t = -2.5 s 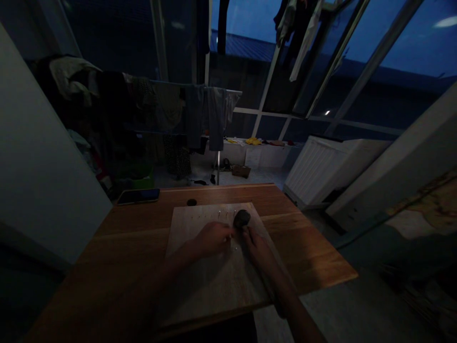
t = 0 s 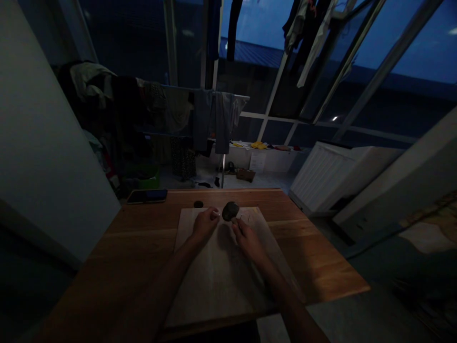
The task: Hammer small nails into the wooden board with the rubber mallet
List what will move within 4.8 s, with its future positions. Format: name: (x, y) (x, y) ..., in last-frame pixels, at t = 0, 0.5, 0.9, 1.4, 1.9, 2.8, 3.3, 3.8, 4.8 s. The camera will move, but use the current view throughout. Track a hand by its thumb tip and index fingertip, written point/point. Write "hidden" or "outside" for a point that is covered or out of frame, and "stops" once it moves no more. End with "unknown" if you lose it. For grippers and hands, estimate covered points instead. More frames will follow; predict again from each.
rubber mallet: (236, 226) (246, 237) (246, 238) (247, 237) (246, 238) (231, 223) (223, 225) (250, 238) (248, 239)
small nail: hidden hidden hidden (229, 229) (212, 217) stops
left hand: (217, 219)/(219, 213) (230, 243)/(234, 241) (242, 255)/(244, 256) (226, 232)/(231, 233) (211, 219)/(213, 218) (212, 218)/(214, 213) (210, 219)/(214, 211) (214, 220)/(217, 217) (200, 220)/(207, 213)
right hand: (233, 225)/(229, 222) (244, 235)/(239, 233) (244, 236)/(239, 235) (244, 235)/(239, 234) (245, 236)/(240, 233) (227, 222)/(223, 220) (221, 224)/(217, 223) (247, 238)/(243, 236) (246, 238)/(242, 235)

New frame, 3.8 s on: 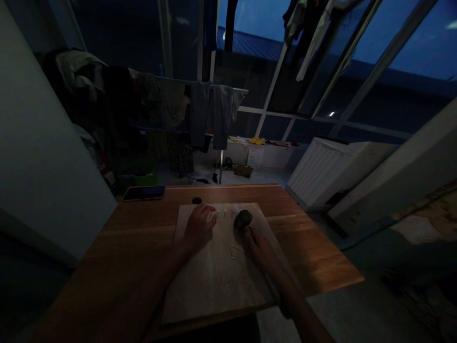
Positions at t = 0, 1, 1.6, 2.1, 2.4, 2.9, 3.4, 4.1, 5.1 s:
rubber mallet: (248, 233) (246, 234) (247, 234) (246, 234) (246, 234) (234, 227) (220, 217) (246, 235) (246, 235)
left hand: (213, 217)/(216, 214) (199, 217)/(205, 210) (203, 216)/(207, 208) (204, 216)/(206, 209) (204, 216)/(206, 210) (205, 216)/(206, 211) (204, 216)/(207, 209) (227, 251)/(232, 254) (199, 215)/(199, 216)
right hand: (246, 234)/(241, 232) (245, 234)/(241, 231) (245, 234)/(241, 231) (245, 233)/(241, 231) (245, 234)/(241, 231) (230, 225)/(226, 224) (216, 217)/(213, 216) (243, 234)/(239, 234) (244, 234)/(240, 232)

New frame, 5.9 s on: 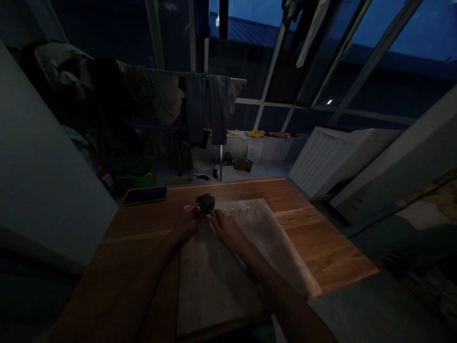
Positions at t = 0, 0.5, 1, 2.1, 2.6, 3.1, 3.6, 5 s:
rubber mallet: (214, 218) (228, 225) (263, 260) (248, 249) stops
wooden board: (231, 257) (231, 257) (231, 257) (231, 257) (230, 256) (247, 249) (286, 233) (226, 246)
left hand: (205, 215)/(205, 208) (205, 217)/(206, 205) (205, 216)/(205, 205) (204, 215)/(203, 206) (187, 246)/(184, 234) (215, 253)/(213, 241) (262, 254)/(262, 239) unknown
right hand: (212, 217)/(209, 216) (221, 220)/(220, 224) (254, 241)/(258, 241) (264, 259)/(259, 247) (270, 269)/(262, 256) (291, 263)/(280, 250) (340, 244)/(338, 238) (290, 260)/(285, 254)

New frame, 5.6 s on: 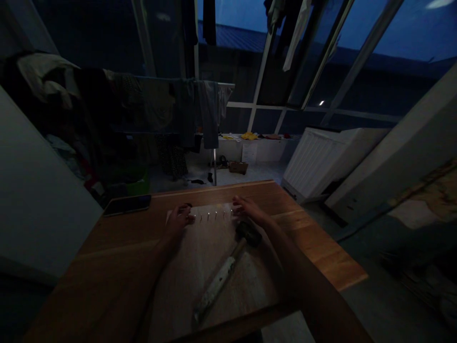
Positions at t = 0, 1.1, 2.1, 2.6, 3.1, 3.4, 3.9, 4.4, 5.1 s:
rubber mallet: (233, 259) (233, 259) (233, 259) (233, 259) (233, 259) (233, 259) (239, 269) (269, 267) (281, 262)
wooden board: (214, 263) (214, 263) (217, 257) (169, 269) (140, 274) (180, 269) (218, 268) stops
left hand: (191, 206)/(188, 208) (207, 216)/(210, 217) (173, 275)/(178, 267) (105, 293)/(112, 285) (76, 308)/(90, 285) (126, 308)/(144, 287) (196, 252)/(195, 239) (243, 243)/(249, 230) (245, 247)/(244, 244)
right hand: (236, 195)/(233, 200) (219, 212)/(214, 211) (272, 248)/(268, 238) (226, 269)/(226, 249) (200, 293)/(193, 272) (243, 272)/(236, 263) (247, 268)/(244, 250) (265, 268)/(263, 262) (273, 259)/(272, 244)

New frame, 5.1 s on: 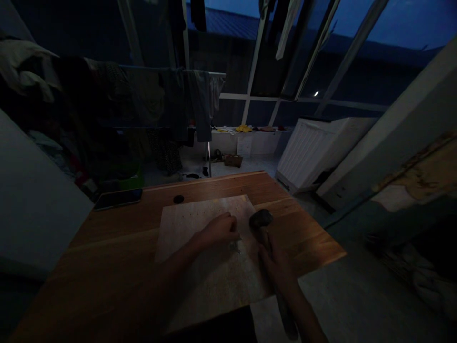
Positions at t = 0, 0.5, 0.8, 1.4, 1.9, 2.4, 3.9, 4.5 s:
rubber mallet: (268, 246) (269, 245) (269, 245) (268, 244) (268, 243) (268, 242) (252, 219) (262, 235)
small nail: (235, 229) (236, 214) (234, 208) (237, 209) stops
left hand: (235, 234)/(234, 232) (236, 222)/(236, 220) (233, 210)/(235, 211) (236, 209)/(239, 209) (237, 209)/(239, 206) (237, 209)/(238, 209) (237, 208)/(239, 209) (243, 248)/(241, 244)
right hand: (261, 244)/(261, 230) (259, 243)/(260, 231) (260, 244)/(261, 232) (259, 244)/(262, 233) (258, 244)/(261, 233) (262, 244)/(262, 234) (248, 218)/(245, 210) (257, 228)/(254, 220)

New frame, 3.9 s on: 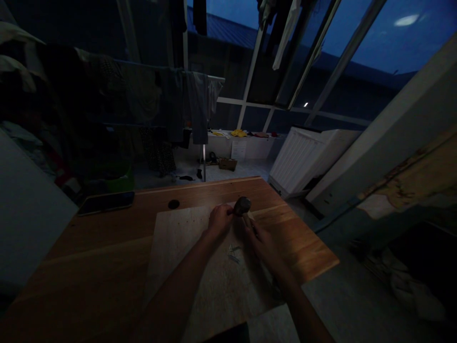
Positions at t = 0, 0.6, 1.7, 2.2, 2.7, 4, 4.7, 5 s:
rubber mallet: (250, 227) (259, 243) (259, 241) hidden hidden (256, 248) stops
left hand: (233, 215)/(235, 216) (240, 257)/(238, 253) (224, 213)/(227, 214) (224, 215)/(226, 217) (225, 215)/(226, 216) (224, 215)/(226, 216) (226, 243)/(230, 240) (229, 257)/(233, 258)
right hand: (246, 226)/(242, 217) (254, 236)/(250, 227) (253, 236)/(250, 228) unknown

